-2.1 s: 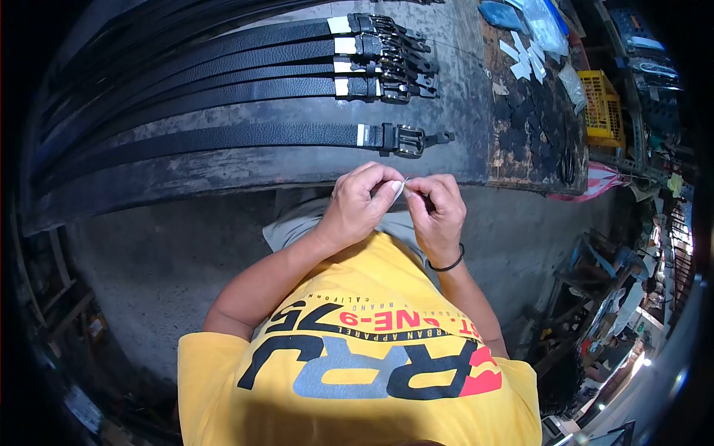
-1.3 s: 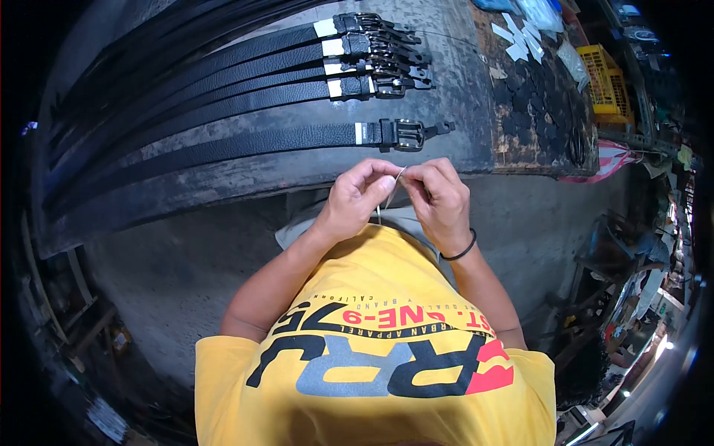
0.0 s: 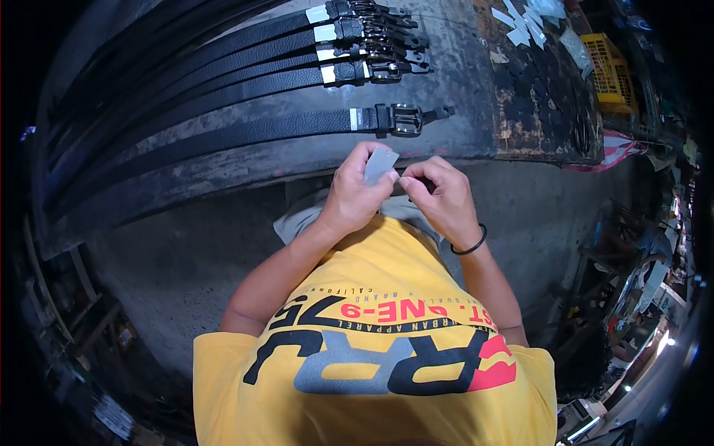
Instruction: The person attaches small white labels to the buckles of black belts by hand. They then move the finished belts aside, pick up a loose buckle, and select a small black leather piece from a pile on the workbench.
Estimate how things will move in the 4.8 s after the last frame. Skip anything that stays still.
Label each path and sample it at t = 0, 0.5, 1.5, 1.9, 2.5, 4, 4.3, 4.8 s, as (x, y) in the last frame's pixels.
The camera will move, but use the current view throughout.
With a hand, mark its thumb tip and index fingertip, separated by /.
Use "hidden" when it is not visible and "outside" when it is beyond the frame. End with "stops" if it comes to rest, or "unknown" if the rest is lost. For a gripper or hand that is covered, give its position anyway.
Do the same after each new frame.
small white label tag: (380, 165) (388, 174) (394, 170) (394, 174) (394, 186) hidden hidden (367, 141)
left hand: (390, 171)/(389, 157) (374, 156)/(390, 166) (382, 162)/(397, 165) (388, 167)/(391, 160) (394, 169)/(393, 168) (383, 140)/(384, 139) (365, 117)/(355, 117) (378, 120)/(377, 121)
right hand: (408, 184)/(409, 176) (407, 173)/(407, 167) (406, 171)/(407, 165) (409, 173)/(408, 165) (410, 187)/(410, 178) (396, 131)/(392, 132) (387, 133)/(384, 98) (400, 129)/(397, 109)

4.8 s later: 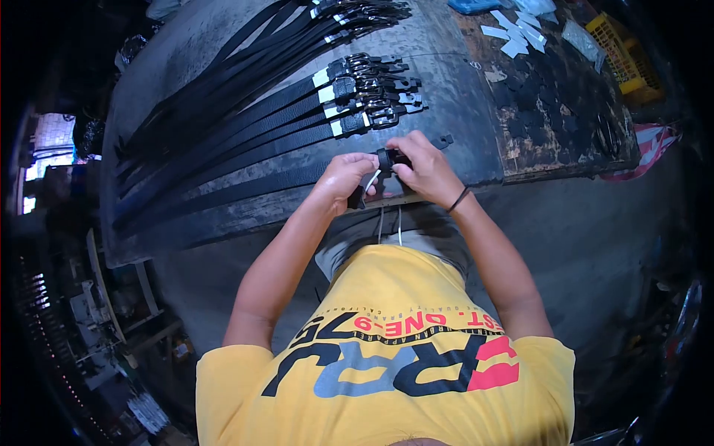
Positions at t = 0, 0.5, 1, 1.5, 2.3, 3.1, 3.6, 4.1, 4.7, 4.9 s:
small white label tag: (373, 181) (370, 183) (369, 184) (369, 184) (373, 183) (368, 166) (369, 166) hidden hidden hidden
left hand: (378, 161)/(380, 162) (375, 166)/(375, 162) (373, 166)/(373, 163) (379, 169)/(381, 171) (378, 167)/(383, 168) (351, 179)/(348, 169) (350, 168)/(351, 161) (363, 152)/(364, 144) (377, 159)/(378, 153) (378, 156)/(376, 148)
right hand: (398, 167)/(392, 150) (397, 172)/(393, 160) (397, 170)/(393, 160) (395, 169)/(390, 158) (392, 162)/(391, 158) (406, 159)/(406, 157) (394, 157)/(396, 154) (383, 167)/(383, 161) (393, 150)/(393, 149) (392, 147)/(390, 151)

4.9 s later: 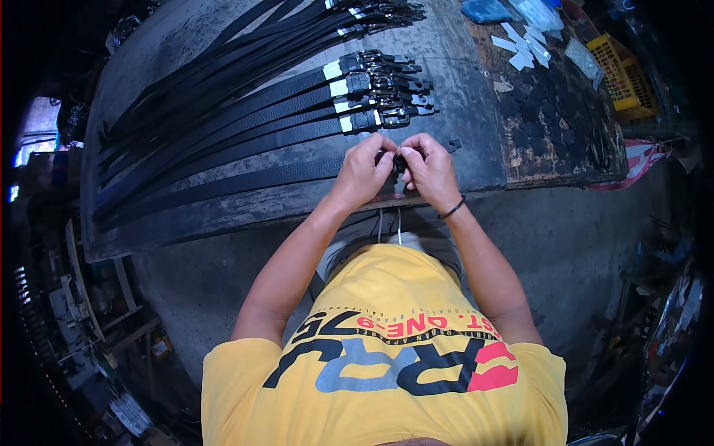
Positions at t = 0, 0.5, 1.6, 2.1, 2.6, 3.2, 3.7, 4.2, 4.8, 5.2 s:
right hand: (405, 148)/(402, 152) (403, 148)/(401, 140) (404, 152)/(401, 145) (402, 145)/(407, 139) (399, 142)/(400, 134) (407, 149)/(404, 141) (399, 148)/(399, 145) (401, 152)/(402, 146) (395, 148)/(392, 143) (401, 146)/(397, 142)

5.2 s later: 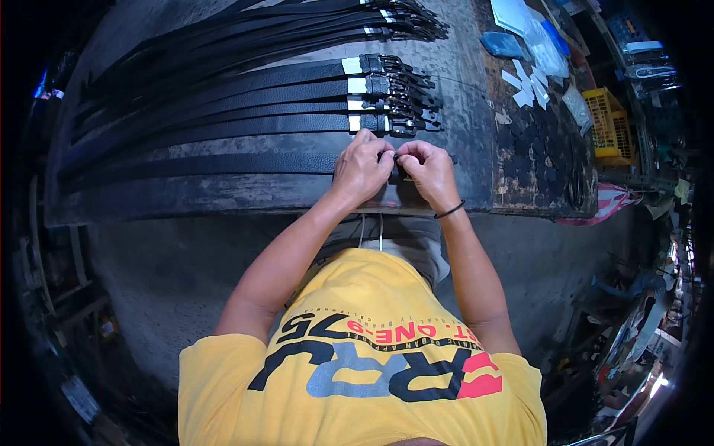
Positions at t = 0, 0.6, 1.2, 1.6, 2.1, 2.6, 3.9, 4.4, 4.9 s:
black leather belt with metal buckle: (251, 163) (251, 162) (257, 163) (258, 162) stops
left hand: (389, 153)/(386, 151) (393, 154)/(391, 153) (395, 157)/(390, 151) (393, 155)/(388, 151) (393, 157)/(390, 152) (393, 158)/(393, 154) (394, 161)/(394, 155) (391, 162)/(392, 156) (382, 187)/(377, 164)
right hand: (406, 157)/(401, 152) (402, 158)/(400, 153) (404, 159)/(398, 151) (405, 157)/(403, 152) (405, 157)/(404, 154) (405, 159)/(405, 155) (404, 162)/(405, 158) (403, 162)/(405, 156) (404, 173)/(406, 173)

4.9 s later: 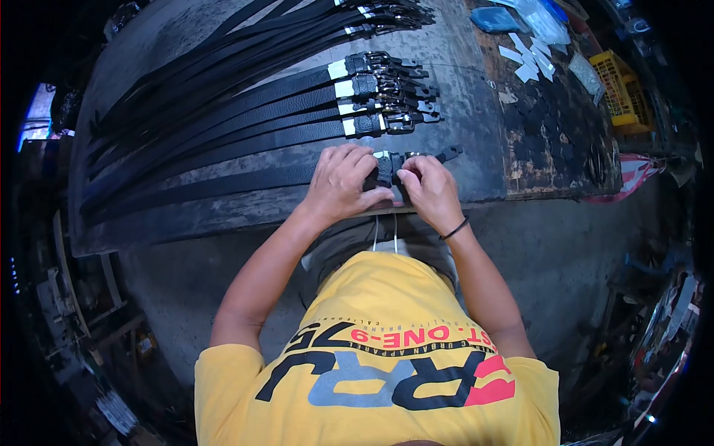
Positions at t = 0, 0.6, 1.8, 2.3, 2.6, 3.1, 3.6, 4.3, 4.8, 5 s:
left hand: (384, 189)/(374, 166) (367, 181)/(380, 169) (379, 178)/(387, 168) (379, 181)/(383, 164) (381, 180)/(387, 165) (382, 181)/(387, 164) (379, 181)/(388, 161) (384, 181)/(390, 158) (396, 178)/(400, 153) (396, 177)/(400, 154)
right hand: (404, 172)/(408, 171) (404, 168)/(407, 169) (407, 160)/(406, 162) (417, 165)/(415, 161) (408, 177)/(411, 171) (414, 169)/(413, 157) (410, 175)/(407, 153) (407, 161)/(407, 160) (407, 163)/(409, 161) (410, 160)/(416, 163)

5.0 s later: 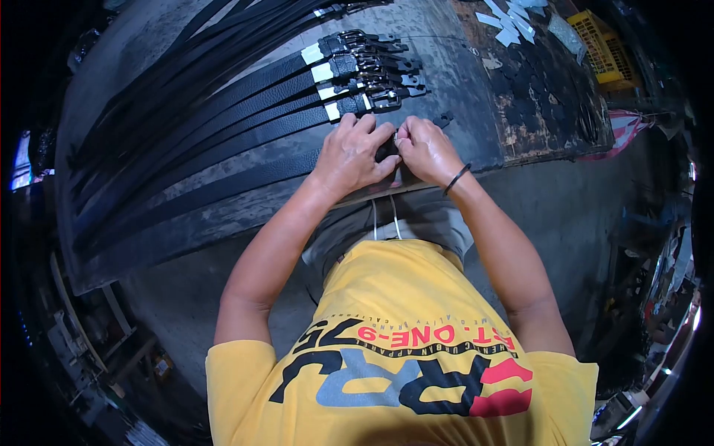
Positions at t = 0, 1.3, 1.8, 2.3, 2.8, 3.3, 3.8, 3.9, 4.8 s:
black leather belt with metal buckle: (254, 177) (251, 174) (248, 176) (249, 175) (242, 176) (243, 176) (233, 183) (245, 190) (195, 119)
small white label tag: hidden hidden hidden hidden hidden (367, 142) (385, 131) (434, 110) outside
left hand: (389, 157)/(391, 132) (381, 161)/(374, 135) (376, 151)/(373, 132) (380, 162)/(378, 139) (379, 162)/(381, 140) (375, 161)/(371, 134) (344, 169)/(339, 138) (300, 180)/(298, 155) (57, 272)/(44, 248)
right hand: (402, 137)/(407, 139) (404, 128)/(400, 125) (397, 129)/(396, 125) (413, 136)/(412, 131) (404, 126)/(403, 123) (417, 132)/(417, 120) (445, 145)/(444, 133) (494, 127)/(492, 114) outside

